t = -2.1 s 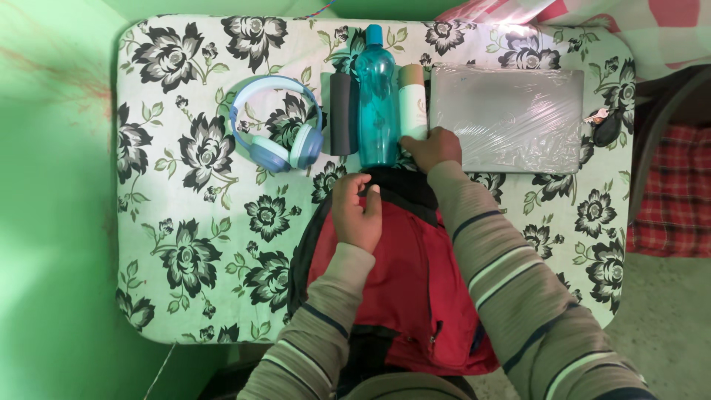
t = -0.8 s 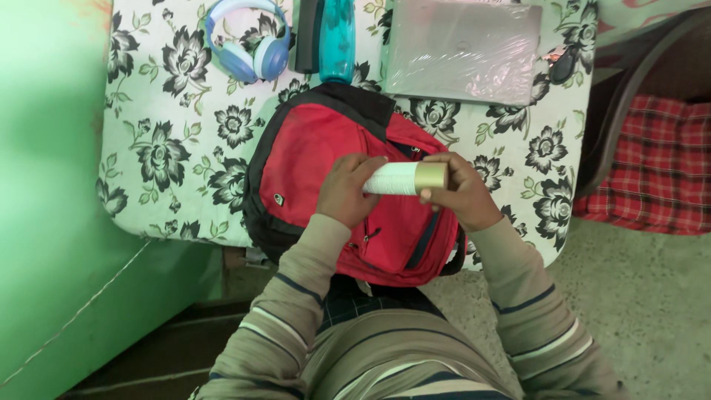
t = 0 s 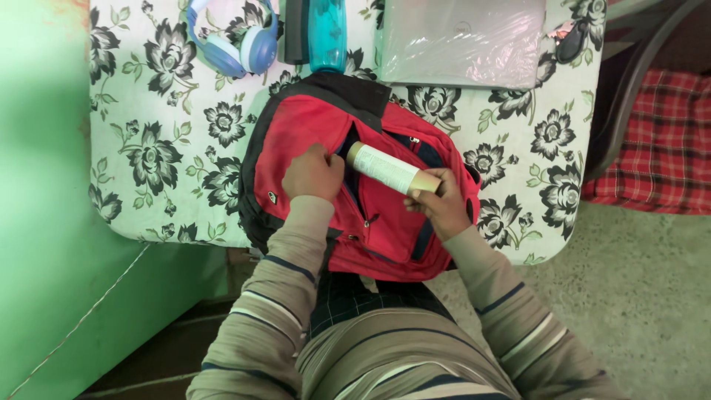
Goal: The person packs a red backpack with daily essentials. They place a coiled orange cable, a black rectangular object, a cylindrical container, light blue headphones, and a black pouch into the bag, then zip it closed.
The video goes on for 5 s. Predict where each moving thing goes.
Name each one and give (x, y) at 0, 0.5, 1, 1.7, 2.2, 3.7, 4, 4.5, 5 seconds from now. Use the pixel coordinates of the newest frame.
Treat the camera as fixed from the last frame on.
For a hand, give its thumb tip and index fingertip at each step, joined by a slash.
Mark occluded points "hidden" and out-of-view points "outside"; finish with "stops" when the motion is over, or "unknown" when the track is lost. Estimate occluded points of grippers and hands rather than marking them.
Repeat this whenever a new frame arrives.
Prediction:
white cylindrical container with gold cap: (391, 170) (368, 153) hidden hidden hidden hidden hidden hidden hidden
red and black backpack: (358, 180) (348, 180) (353, 176) (349, 169) (352, 170) (337, 171) (334, 171) (337, 172) (338, 176)
left hand: (334, 158)/(326, 160) (345, 160)/(336, 165) (345, 161)/(337, 164) (347, 172)/(338, 143) (365, 170)/(357, 142) (376, 229)/(365, 231) (362, 235)/(362, 220) (372, 235)/(370, 231) (368, 248)/(366, 245)
right hand: (417, 191)/(424, 174) (371, 161)/(376, 149) (347, 153)/(347, 137) (350, 161)/(346, 144) (392, 187)/(392, 179) (374, 200)/(377, 198) (371, 208)/(373, 205) (383, 198)/(385, 196) (388, 227)/(391, 222)

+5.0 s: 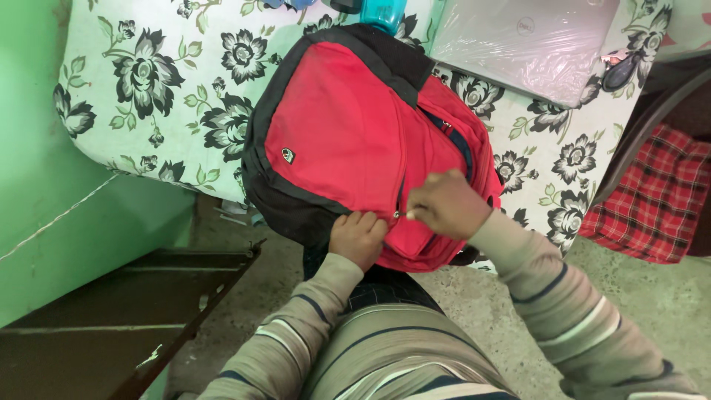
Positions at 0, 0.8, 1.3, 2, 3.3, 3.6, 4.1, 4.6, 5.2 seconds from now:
left hand: (380, 234)/(380, 230) (386, 226)/(388, 225) (379, 235)/(385, 229) (382, 228)/(386, 224) (382, 235)/(385, 233) (379, 233)/(384, 232) (377, 239)/(384, 228) (383, 246)/(401, 201) (390, 230)/(392, 181)
right hand: (411, 216)/(414, 212) (406, 209)/(410, 207) (389, 222)/(391, 220) (393, 220)/(398, 219) (416, 102)/(419, 104) (404, 92)/(409, 93) (434, 133)/(464, 108) (450, 229)/(466, 219) (459, 204)/(463, 195)

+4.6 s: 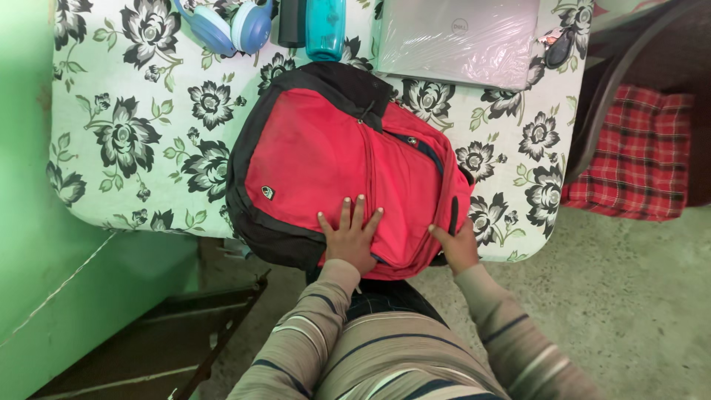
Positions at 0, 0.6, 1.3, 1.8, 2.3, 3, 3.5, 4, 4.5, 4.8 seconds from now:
red and black backpack: (347, 172) (347, 162) (349, 173) (350, 168) (346, 168) (328, 154) (328, 147) (332, 140) (333, 131) (340, 137)
light blue headphones: (224, 22) (224, 22) (224, 22) (224, 22) (224, 22) (224, 22) (224, 22) (237, 7) (239, 5) (244, 5)
left hand: (371, 254)/(380, 208) (375, 237)/(368, 190) (398, 229)/(396, 209) (325, 223)/(327, 214) (329, 218)/(309, 202) (315, 190)/(310, 189) (314, 128)/(304, 134) (278, 66)/(248, 40) (282, 68)/(256, 37) (281, 60)/(261, 40)
right hand: (432, 226)/(448, 215) (437, 202)/(440, 192) (446, 214)/(478, 198) (415, 221)/(435, 200) (361, 222)/(377, 181) (323, 218)/(328, 182) (318, 206)/(329, 171) (315, 193)/(326, 173) (316, 191)/(331, 168) (315, 197)/(331, 173)

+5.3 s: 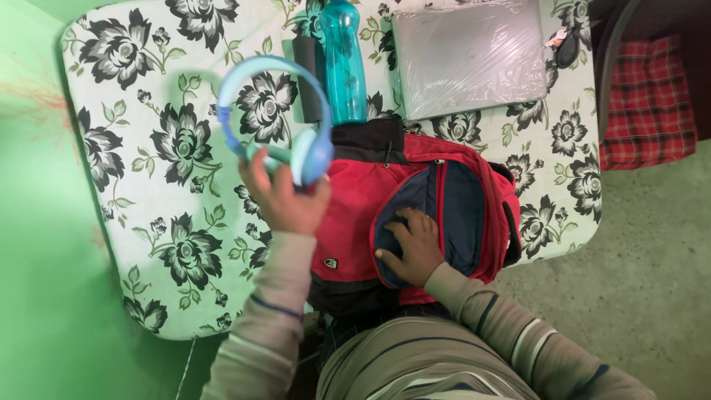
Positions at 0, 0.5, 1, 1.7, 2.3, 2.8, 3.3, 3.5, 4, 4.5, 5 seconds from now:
red and black backpack: (402, 214) (409, 225) (409, 227) (408, 225) (418, 233) (455, 247) (469, 247) (465, 246) (468, 241) (439, 236) (417, 238)
light blue headphones: (274, 120) (462, 214) (475, 226) (493, 235) (491, 241) (443, 212) (394, 214) (395, 214) (374, 211) (345, 219) (327, 205)
left hand: (323, 177)/(295, 171) (452, 276)/(436, 255) (474, 284)/(464, 263) (439, 252)/(415, 227) (386, 249)/(380, 271) (401, 262)/(395, 293) (417, 258)/(411, 286) (416, 255)/(412, 282) (413, 257)/(411, 284) (316, 269)/(330, 291) (285, 245)/(299, 272)
right hand: (379, 254)/(388, 225) (411, 237)/(413, 218) (498, 218)/(457, 223) (508, 248)/(491, 234) (512, 246)/(498, 234) (460, 219)/(453, 215) (407, 213)/(405, 214) (407, 215)/(416, 213) (369, 223)/(373, 211) (349, 234)/(345, 225) (336, 203)/(339, 205)

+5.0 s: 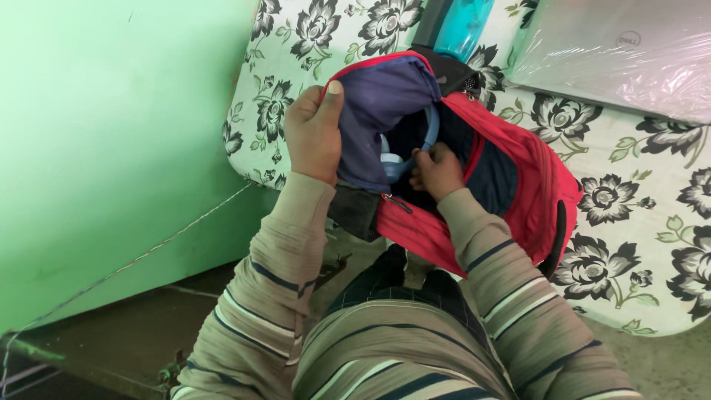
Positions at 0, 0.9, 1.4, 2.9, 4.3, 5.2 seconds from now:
red and black backpack: (444, 167) (436, 168) (446, 165) (413, 151) (411, 138) (417, 142)
light blue headphones: (407, 144) (401, 143) (392, 137) hidden hidden hidden
black pouch: (431, 23) (431, 23) (431, 23) (431, 23) (447, 0) (426, 10)
left hand: (334, 85)/(335, 118) (320, 75)/(320, 114) (359, 89)/(341, 124) (422, 168)/(410, 176) (421, 185)/(418, 187) (420, 173)/(413, 179)
right hand: (416, 150)/(419, 157) (409, 151)/(413, 157) (396, 153)/(397, 156) (512, 208)/(508, 206) (419, 31)/(464, 13) (427, 30)/(434, 23)

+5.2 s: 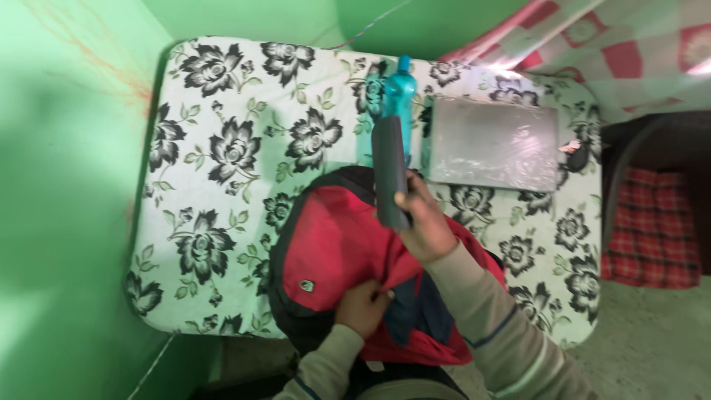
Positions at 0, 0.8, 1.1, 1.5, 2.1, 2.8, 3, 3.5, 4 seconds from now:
red and black backpack: (381, 267) (379, 270) (386, 279) (371, 266) (365, 263) (368, 262) (368, 261) (382, 271) (392, 274)
black pouch: (390, 172) (469, 306) (457, 301) (456, 299) (448, 302) (439, 310) (444, 309) (413, 289) (405, 278)
left hand: (391, 293)/(380, 297) (338, 287)/(317, 292) (368, 289)/(355, 290) (407, 293)/(403, 281) (407, 289)/(390, 279) (407, 286)/(390, 279) (395, 282)/(388, 274) (393, 282)/(386, 285) (399, 286)/(390, 290)
right hand: (401, 196)/(393, 177) (479, 334)/(464, 293) (462, 326)/(452, 291) (458, 322)/(450, 293) (450, 322)/(445, 292) (433, 330)/(447, 290) (437, 328)/(452, 290) (410, 319)/(431, 277) (393, 293)/(423, 258)

